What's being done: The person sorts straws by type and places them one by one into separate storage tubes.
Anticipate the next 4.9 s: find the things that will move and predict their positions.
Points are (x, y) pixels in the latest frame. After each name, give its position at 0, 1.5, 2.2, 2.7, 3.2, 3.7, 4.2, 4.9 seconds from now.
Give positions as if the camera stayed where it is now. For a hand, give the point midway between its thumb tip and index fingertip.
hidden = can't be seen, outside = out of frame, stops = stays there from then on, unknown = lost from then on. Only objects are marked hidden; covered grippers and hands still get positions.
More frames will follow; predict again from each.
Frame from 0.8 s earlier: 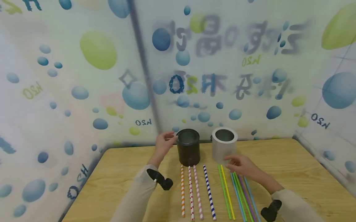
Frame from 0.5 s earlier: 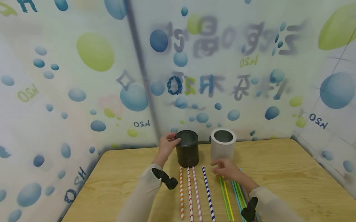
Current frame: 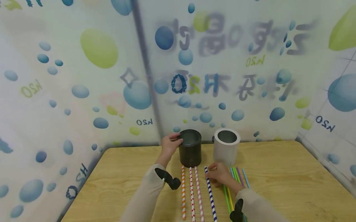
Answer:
blue and white striped straw: (211, 194) (211, 177) (199, 141) (195, 125) (189, 121) (187, 128) (185, 132) (185, 133)
right hand: (205, 172) (202, 154) (192, 120) (188, 105) (183, 101) (182, 116) (182, 127) (181, 130)

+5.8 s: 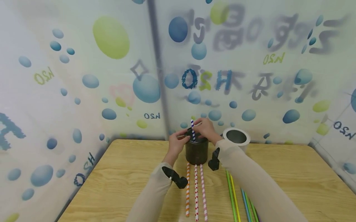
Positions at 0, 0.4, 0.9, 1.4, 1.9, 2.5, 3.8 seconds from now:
right hand: (190, 127) (191, 126) (191, 127) (195, 135) (199, 152) (201, 165) (198, 169)

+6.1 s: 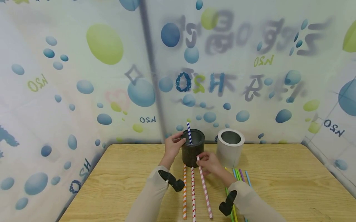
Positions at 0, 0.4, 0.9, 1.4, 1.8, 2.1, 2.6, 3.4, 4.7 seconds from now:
pink and white striped straw: (205, 187) (205, 182) (207, 170) (206, 155) (205, 141) (204, 134) (201, 121) (197, 122) (193, 133)
right hand: (195, 161) (195, 155) (197, 144) (199, 128) (199, 116) (200, 109) (197, 96) (193, 100) (189, 124)

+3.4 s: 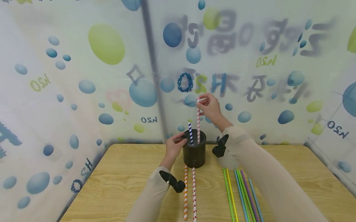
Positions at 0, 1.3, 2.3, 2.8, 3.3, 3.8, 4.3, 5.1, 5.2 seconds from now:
pink and white striped straw: (199, 122) (194, 133) stops
right hand: (195, 100) (190, 124) (190, 125) (192, 125) (193, 127) (192, 138) (194, 151) (194, 166) (194, 167)

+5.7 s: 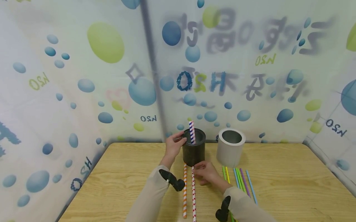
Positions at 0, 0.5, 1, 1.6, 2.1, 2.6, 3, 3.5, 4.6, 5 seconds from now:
white straw with red hearts: (194, 194) (194, 194) (194, 194) (195, 194) (196, 194) (198, 194) (198, 192) (198, 188) (202, 168) (204, 150)
right hand: (191, 170) (190, 171) (189, 172) (189, 172) (190, 173) (191, 171) (191, 170) (190, 163) (194, 144) (197, 127)

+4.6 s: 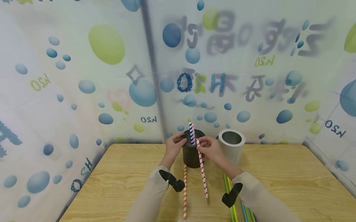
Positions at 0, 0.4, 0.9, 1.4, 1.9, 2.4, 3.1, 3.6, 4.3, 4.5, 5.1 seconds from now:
white straw with red hearts: (202, 168) (204, 151) (202, 134) (199, 119) (199, 120) (200, 125) (197, 131) stops
right hand: (195, 144) (197, 128) (196, 112) (195, 98) (197, 100) (197, 112) (194, 124) (192, 127) (192, 127) (192, 127) (194, 130)

